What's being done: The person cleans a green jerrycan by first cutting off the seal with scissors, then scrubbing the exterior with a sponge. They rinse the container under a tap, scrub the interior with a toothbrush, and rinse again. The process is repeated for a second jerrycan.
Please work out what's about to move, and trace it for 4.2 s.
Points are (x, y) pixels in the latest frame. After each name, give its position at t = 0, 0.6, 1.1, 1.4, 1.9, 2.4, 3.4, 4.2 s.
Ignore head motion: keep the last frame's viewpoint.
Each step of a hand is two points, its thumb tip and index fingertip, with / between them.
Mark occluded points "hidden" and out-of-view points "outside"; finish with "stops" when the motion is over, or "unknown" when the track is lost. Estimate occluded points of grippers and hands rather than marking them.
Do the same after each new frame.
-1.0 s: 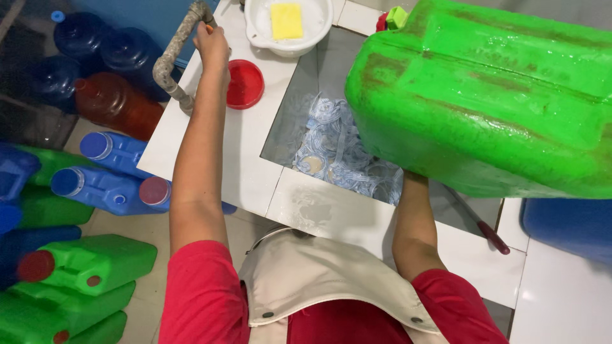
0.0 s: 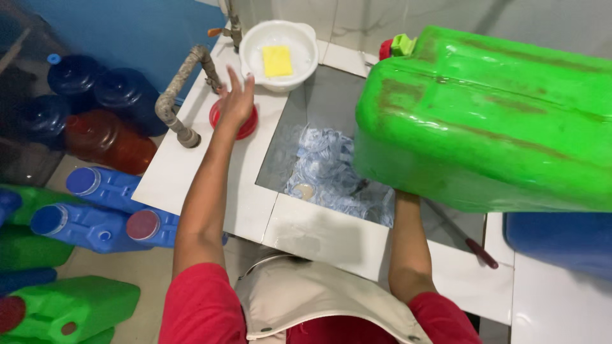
green jerrycan: (492, 119) (452, 104) (438, 148) (418, 171) (426, 191) (421, 196) stops
large red jerrycan lid: (235, 118) (235, 118) (240, 114) (247, 116) (338, 119) (372, 111) (364, 106) (382, 83)
left hand: (251, 80)/(227, 70) (305, 88)/(302, 74) (261, 131)/(255, 122) (260, 134)/(262, 133) (337, 110)/(339, 114) (375, 92)/(376, 94) (363, 88)/(370, 88) (380, 87)/(381, 87)
right hand: (396, 140)/(397, 137) (383, 144)/(385, 137) (499, 159)/(502, 153) (456, 161)/(460, 158) (463, 187)/(466, 171) (397, 66)/(391, 70) (387, 52)/(391, 55) (392, 43)/(394, 47)

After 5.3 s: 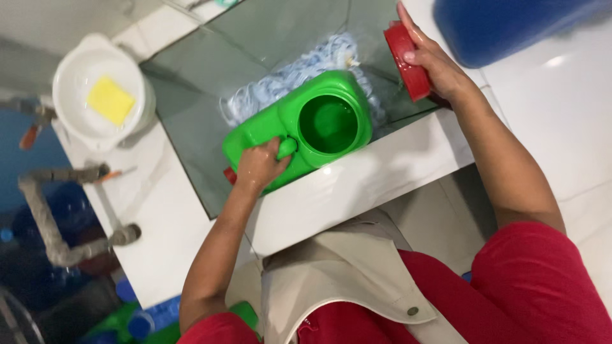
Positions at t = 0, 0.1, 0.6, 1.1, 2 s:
green jerrycan: (298, 129) (293, 138) (303, 141) (311, 144) outside
large red jerrycan lid: (406, 62) (388, 78) (344, 125) (359, 126) outside
left hand: (290, 155)/(279, 144) (284, 164)/(272, 154) (318, 159)/(305, 152) (313, 160)/(306, 152) outside
right hand: (406, 61)/(403, 9) (388, 80)/(377, 26) (330, 156)/(312, 115) (389, 122)/(407, 113) (248, 125)/(241, 127)

